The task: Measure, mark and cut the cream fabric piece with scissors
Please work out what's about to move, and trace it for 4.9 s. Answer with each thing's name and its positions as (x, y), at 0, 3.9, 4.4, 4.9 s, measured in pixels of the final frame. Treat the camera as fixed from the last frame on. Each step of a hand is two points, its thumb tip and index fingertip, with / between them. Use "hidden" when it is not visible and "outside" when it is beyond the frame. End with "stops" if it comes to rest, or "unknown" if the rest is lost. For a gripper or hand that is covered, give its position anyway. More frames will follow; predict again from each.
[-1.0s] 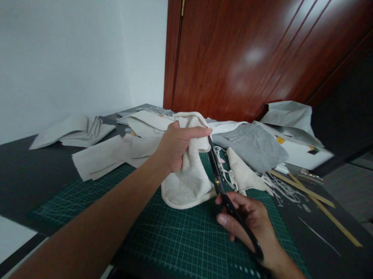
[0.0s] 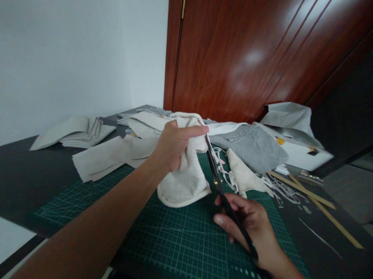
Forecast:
cream fabric piece: (186, 170) (208, 186) (213, 187) (214, 188)
black tailor's scissors: (221, 194) hidden (241, 227) (243, 228)
left hand: (212, 129)/(204, 129) (243, 154)/(235, 145) (243, 155)/(237, 151) (244, 156)/(236, 151)

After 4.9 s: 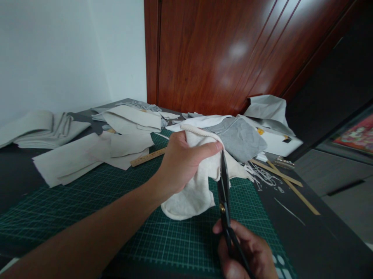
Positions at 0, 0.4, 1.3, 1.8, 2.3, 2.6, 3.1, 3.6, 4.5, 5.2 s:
cream fabric piece: (196, 181) (197, 180) (196, 144) (203, 148) (205, 150) stops
black tailor's scissors: (226, 215) (225, 214) (216, 166) (220, 165) (222, 166) (222, 166) (223, 167) (223, 167) (226, 168) (227, 170)
left hand: (224, 147)/(217, 143) (225, 146)/(216, 142) (217, 115)/(212, 113) (222, 121)/(216, 121) (224, 125)/(218, 124) (224, 125)/(218, 124) (223, 128)/(221, 126) (223, 127)/(221, 128) (225, 129)/(224, 128) (226, 129)/(223, 128)
right hand: (228, 268)/(211, 233) (227, 273)/(209, 232) (209, 183)/(206, 168) (214, 181)/(211, 166) (216, 183)/(213, 168) (214, 183)/(212, 169) (215, 183)/(214, 169) (216, 182)/(214, 169) (218, 182)/(216, 172) (218, 183)/(217, 174)

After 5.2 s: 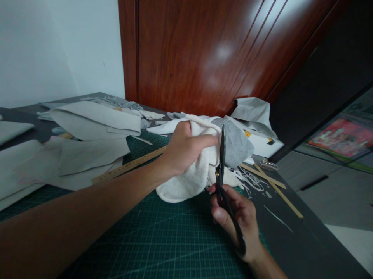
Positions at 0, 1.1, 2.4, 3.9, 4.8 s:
cream fabric piece: (195, 170) (178, 163) (176, 165) (165, 165) (165, 163)
black tailor's scissors: (220, 189) (218, 191) (218, 191) (215, 194) (214, 194)
left hand: (220, 140)/(216, 138) (207, 137)/(212, 133) (215, 128)/(208, 132) (204, 137)/(198, 136) (201, 132)/(196, 132)
right hand: (210, 209)/(208, 193) (207, 211)/(207, 195) (211, 216)/(208, 197) (205, 219)/(206, 201) (203, 219)/(205, 204)

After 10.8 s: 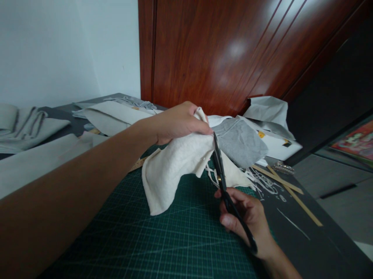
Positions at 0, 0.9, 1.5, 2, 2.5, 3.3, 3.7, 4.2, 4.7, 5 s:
left hand: (212, 136)/(208, 134) (214, 134)/(211, 133) (214, 134)/(211, 132) (213, 134)/(212, 128) (214, 124)/(213, 118) (216, 129)/(212, 126) stops
right hand: (217, 219)/(216, 200) (213, 223)/(218, 208) (212, 223)/(218, 207) (212, 219)/(219, 207) (213, 219)/(219, 208) (218, 219)/(216, 202) (215, 219)/(218, 207) (212, 222)/(220, 209) stops

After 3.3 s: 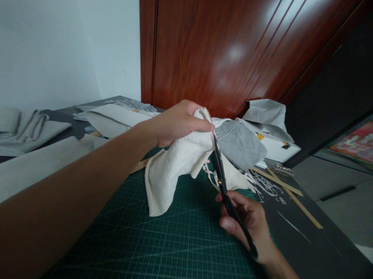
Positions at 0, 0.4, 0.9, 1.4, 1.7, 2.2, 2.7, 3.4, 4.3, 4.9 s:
left hand: (216, 132)/(212, 129) (216, 133)/(212, 129) (217, 132)/(212, 128) (217, 132)/(213, 128) (217, 132)/(213, 128) (217, 132)/(213, 128) (217, 131)/(214, 128) (217, 133)/(215, 130) (220, 130)/(217, 128) (223, 130)/(218, 132)
right hand: (218, 221)/(217, 204) (215, 222)/(219, 209) (212, 224)/(220, 212) (212, 226)/(219, 211) (212, 224)/(219, 212) (211, 224)/(219, 211) (212, 222)/(219, 212) (220, 223)/(219, 206) stops

